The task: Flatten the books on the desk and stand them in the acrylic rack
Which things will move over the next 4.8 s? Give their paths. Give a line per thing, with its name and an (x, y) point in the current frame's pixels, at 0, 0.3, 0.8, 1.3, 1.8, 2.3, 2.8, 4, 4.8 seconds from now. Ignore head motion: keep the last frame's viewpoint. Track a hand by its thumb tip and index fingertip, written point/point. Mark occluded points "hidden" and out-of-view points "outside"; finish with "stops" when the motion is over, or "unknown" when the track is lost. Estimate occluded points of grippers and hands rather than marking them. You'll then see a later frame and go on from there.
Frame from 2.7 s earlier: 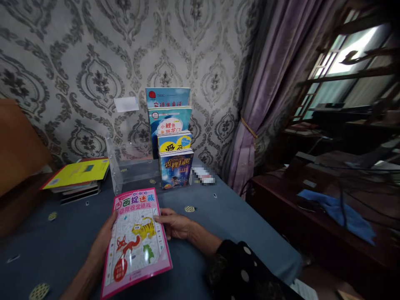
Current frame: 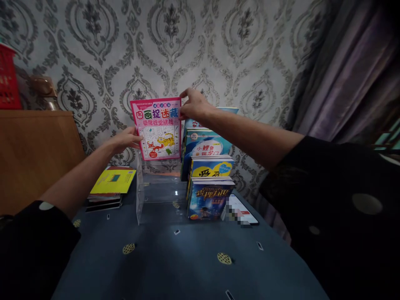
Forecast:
left hand: (146, 141)/(148, 134) (146, 144)/(150, 138) (148, 145)/(151, 137) (145, 147)/(151, 138) (151, 147)/(153, 137) (152, 145)/(152, 138) (151, 143)/(153, 136) (149, 135)/(150, 133) (149, 131)/(149, 130)

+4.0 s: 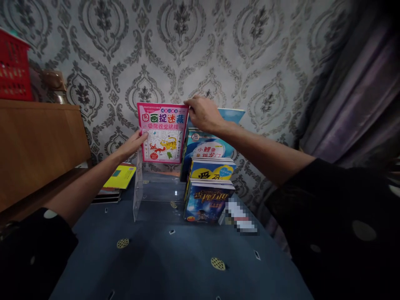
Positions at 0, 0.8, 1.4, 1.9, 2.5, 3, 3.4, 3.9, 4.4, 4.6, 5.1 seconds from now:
yellow math workbook: (119, 177) (119, 177) (119, 177) (119, 177) (119, 177) (119, 177) (119, 177) (119, 177) (119, 177) (119, 177) (108, 175)
left hand: (151, 133)/(152, 131) (150, 129)/(151, 128) (150, 128)/(151, 127) (149, 129)/(149, 128) (148, 129)/(147, 127) (145, 150)/(140, 144) (195, 195)/(189, 178) (196, 194)/(190, 176) (196, 199)/(190, 179) (167, 200)/(170, 187) (122, 188)/(122, 178)
right hand: (190, 109)/(181, 110) (199, 113)/(191, 109) (197, 113)/(187, 106) (197, 113)/(184, 107) (203, 119)/(193, 104) (240, 170)/(244, 152) (232, 188)/(226, 179) (230, 189)/(225, 180) (236, 183)/(228, 174) (238, 185)/(231, 176) (234, 218)/(231, 200)

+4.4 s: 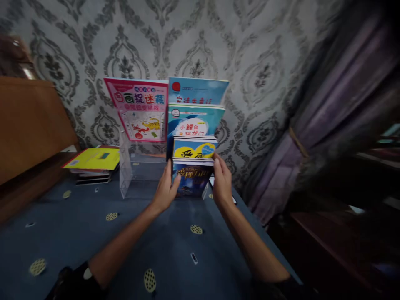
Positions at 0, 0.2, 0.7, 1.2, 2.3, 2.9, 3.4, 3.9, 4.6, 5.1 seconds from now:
yellow math workbook: (95, 158) (95, 158) (93, 158) (82, 175) (105, 239) (131, 246) (135, 243) stops
left hand: (178, 176)/(172, 158) (150, 178)/(153, 166) (111, 171)/(111, 162) (85, 195)/(96, 186) (121, 274)/(135, 252) (94, 297)/(110, 277) outside/(90, 280) outside/(87, 284) (84, 280)/(92, 272) (109, 240)/(111, 232)
right hand: (216, 160)/(211, 152) (217, 161)/(213, 153) (208, 190)/(207, 174) (172, 218)/(166, 202) (148, 248)/(141, 233) (149, 252)/(143, 238) (100, 290)/(87, 277) (79, 286)/(75, 266) (101, 231)/(103, 216) (111, 227)/(108, 214)

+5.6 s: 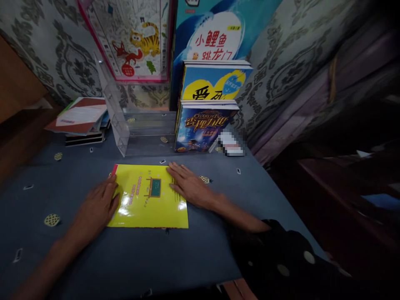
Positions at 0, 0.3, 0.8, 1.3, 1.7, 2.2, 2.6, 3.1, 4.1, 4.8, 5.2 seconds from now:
yellow math workbook: (148, 195) (148, 195) (148, 195) (148, 195) (148, 195) (148, 195) (139, 197) (148, 197) (156, 215) stops
left hand: (120, 195)/(120, 187) (124, 192)/(124, 178) (177, 195)/(183, 180) (177, 233)/(192, 222) (174, 231)/(184, 216) (148, 223)/(173, 213) (146, 211)/(152, 211) (111, 164)/(119, 161) (129, 186)/(132, 174) (134, 183)/(137, 173) (140, 182)/(142, 172)
right hand: (169, 185)/(164, 170) (178, 184)/(171, 168) (181, 178)/(172, 165) (178, 182)/(171, 168) (177, 183)/(170, 171) (175, 189)/(172, 173) (195, 193)/(179, 181) (195, 168)/(190, 165) (175, 188)/(171, 186) stops

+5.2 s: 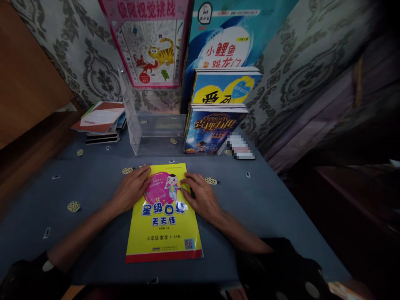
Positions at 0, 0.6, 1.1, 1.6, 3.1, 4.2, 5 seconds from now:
left hand: (150, 179)/(152, 170) (149, 179)/(155, 170) (149, 179)/(155, 169) (154, 178)/(160, 168) (176, 175)/(189, 168) (179, 172)/(187, 165) (176, 177)/(188, 174)
right hand: (183, 188)/(179, 184) (154, 184)/(149, 168) (154, 183)/(154, 167) (158, 184)/(160, 168) (182, 187)/(182, 172) (176, 187)/(177, 173) (180, 196)/(178, 180)

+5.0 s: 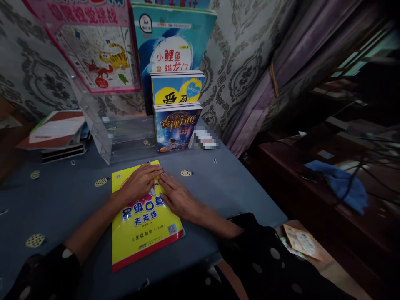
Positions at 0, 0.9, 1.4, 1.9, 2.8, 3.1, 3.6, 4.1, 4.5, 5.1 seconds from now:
left hand: (153, 177)/(164, 172) (157, 190)/(169, 185) (146, 188)/(160, 182) (144, 176)/(154, 169) (144, 168)/(152, 161) (143, 174)/(154, 168) (145, 192)/(157, 184) (144, 188)/(156, 180) (146, 171)/(154, 164) (148, 195)/(158, 186)
right hand: (160, 195)/(156, 179) (167, 223)/(160, 197) (162, 243)/(150, 200) (157, 242)/(148, 196) (148, 212)/(148, 186) (153, 216)/(148, 192) (158, 232)/(150, 209) (157, 229)/(151, 214) (157, 228)/(151, 214) (156, 227)/(151, 200)

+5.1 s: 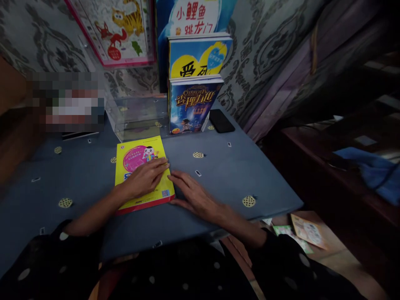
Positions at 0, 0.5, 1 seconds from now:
left hand: (161, 173)/(171, 166) (160, 201)/(177, 198) (160, 210)/(173, 198)
right hand: (169, 201)/(164, 177) (171, 206)/(164, 183) (180, 210)/(167, 194)

